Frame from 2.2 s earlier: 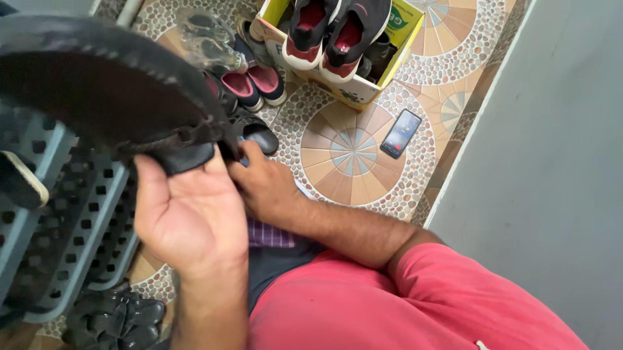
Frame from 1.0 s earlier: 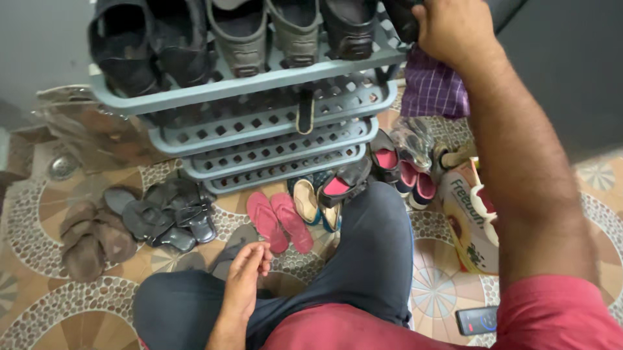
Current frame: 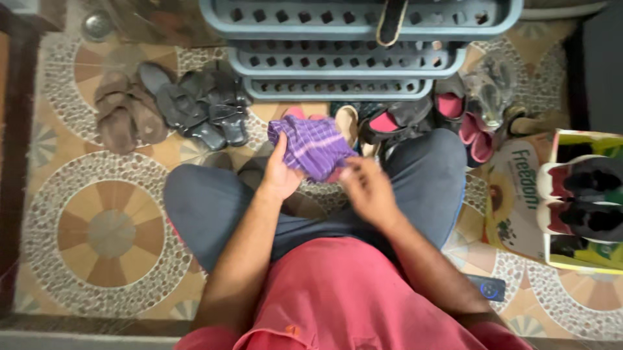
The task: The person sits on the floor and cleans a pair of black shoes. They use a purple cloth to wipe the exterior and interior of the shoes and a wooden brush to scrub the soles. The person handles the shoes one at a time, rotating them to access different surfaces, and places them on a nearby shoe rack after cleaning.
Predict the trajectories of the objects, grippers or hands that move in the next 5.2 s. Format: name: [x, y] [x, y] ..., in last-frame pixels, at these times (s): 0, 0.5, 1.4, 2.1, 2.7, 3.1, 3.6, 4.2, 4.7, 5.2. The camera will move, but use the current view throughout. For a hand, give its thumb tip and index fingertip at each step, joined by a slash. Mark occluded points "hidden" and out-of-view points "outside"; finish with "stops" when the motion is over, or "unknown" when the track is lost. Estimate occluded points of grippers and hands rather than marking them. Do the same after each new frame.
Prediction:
purple checked cloth: [313, 146] [327, 184] [301, 198] [319, 194] [327, 193] [333, 191] [341, 190] [331, 130] [311, 126] [353, 108]
black loafer with pink insole: [397, 117] [397, 117] [397, 117] [379, 106] [369, 124] [361, 110] [349, 104] [269, 197] [272, 195] [321, 203]
left hand: [286, 139]/[309, 136] [271, 164]/[277, 164] [294, 175]/[292, 173] [340, 149]/[342, 146] [320, 135]/[323, 138] [308, 123]/[315, 122] [265, 121]/[297, 106] [332, 187]/[319, 134] [330, 170]/[320, 125] [234, 155]/[291, 112]
right hand: [345, 176]/[350, 159] [343, 182]/[347, 165] [315, 205]/[317, 200] [325, 205]/[328, 203] [326, 211]/[325, 212] [319, 204]/[318, 203] [349, 180]/[348, 175] [334, 139]/[357, 104] [308, 124]/[336, 91] [340, 112]/[356, 91]

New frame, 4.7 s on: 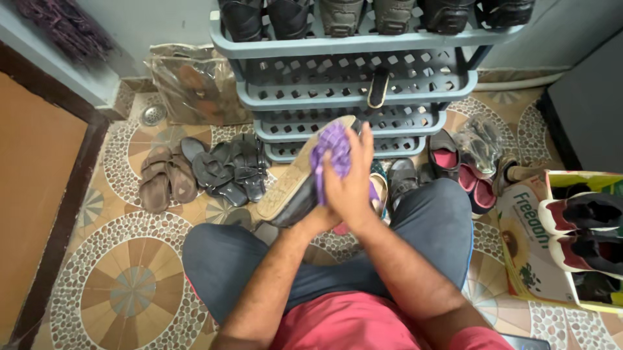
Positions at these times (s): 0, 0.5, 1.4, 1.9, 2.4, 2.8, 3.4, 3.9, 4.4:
purple checked cloth: [333, 156] [365, 142] [328, 206] [331, 131] [362, 127] [322, 220] [339, 204] [326, 152] [333, 152]
black loafer with pink insole: [302, 175] [327, 153] [315, 147] [294, 171] [328, 129] [278, 123] [311, 142] [315, 171] [308, 177]
left hand: [349, 200]/[341, 160] [273, 175]/[318, 146] [253, 156]/[311, 131] [295, 198]/[325, 149] [272, 179]/[328, 119] [221, 143]/[257, 109] [296, 152]/[303, 139] [303, 158]/[322, 147] [275, 165]/[292, 150]
right hand: [330, 154]/[352, 130] [355, 146]/[366, 128] [325, 214]/[335, 195] [325, 159]/[315, 124] [359, 144]/[370, 119] [318, 212]/[321, 199] [330, 187]/[344, 165] [324, 188]/[329, 163] [379, 158]/[378, 136]

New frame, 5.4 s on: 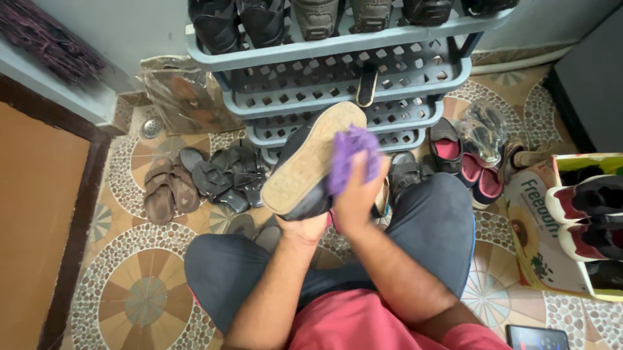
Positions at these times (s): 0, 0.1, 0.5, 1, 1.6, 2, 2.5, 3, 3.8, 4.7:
purple checked cloth: [352, 157] [367, 149] [358, 125] [382, 129] [351, 197] [357, 188] [387, 209] [371, 258] [390, 250] [369, 226]
black loafer with pink insole: [311, 160] [308, 162] [306, 168] [324, 147] [307, 173] [291, 172] [272, 169] [264, 176] [266, 181] [277, 176]
left hand: [278, 174]/[303, 149] [279, 178]/[304, 158] [319, 230]/[308, 231] [338, 219]/[336, 214] [290, 174]/[291, 153] [282, 194]/[303, 156] [251, 196]/[284, 151] [226, 195]/[267, 144] [233, 193]/[278, 153] [282, 219]/[297, 159]
right hand: [355, 157]/[362, 147] [382, 130]/[372, 121] [359, 108]/[355, 101] [381, 124]/[379, 112] [347, 189]/[341, 182] [371, 160]/[369, 155] [389, 192]/[378, 181] [358, 236]/[364, 235] [386, 212]/[373, 202] [373, 177]/[370, 183]

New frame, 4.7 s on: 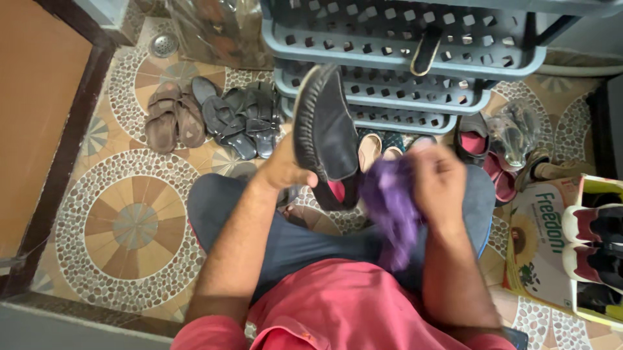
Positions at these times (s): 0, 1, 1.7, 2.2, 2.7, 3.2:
purple checked cloth: [391, 206] [352, 221] [331, 122] [319, 163] [339, 196] [320, 213]
black loafer with pink insole: [326, 136] [310, 126] [312, 35] [299, 29] stops
left hand: [310, 182]/[333, 119] [294, 158]/[314, 108] [277, 144]/[284, 152] [315, 161]/[313, 154] [337, 198]/[342, 197] [330, 194]/[328, 193]
right hand: [410, 157]/[403, 162] [337, 206]/[350, 168] [317, 77]/[326, 59] [315, 168]/[322, 154] [424, 170]/[435, 170] [461, 159]/[468, 149]

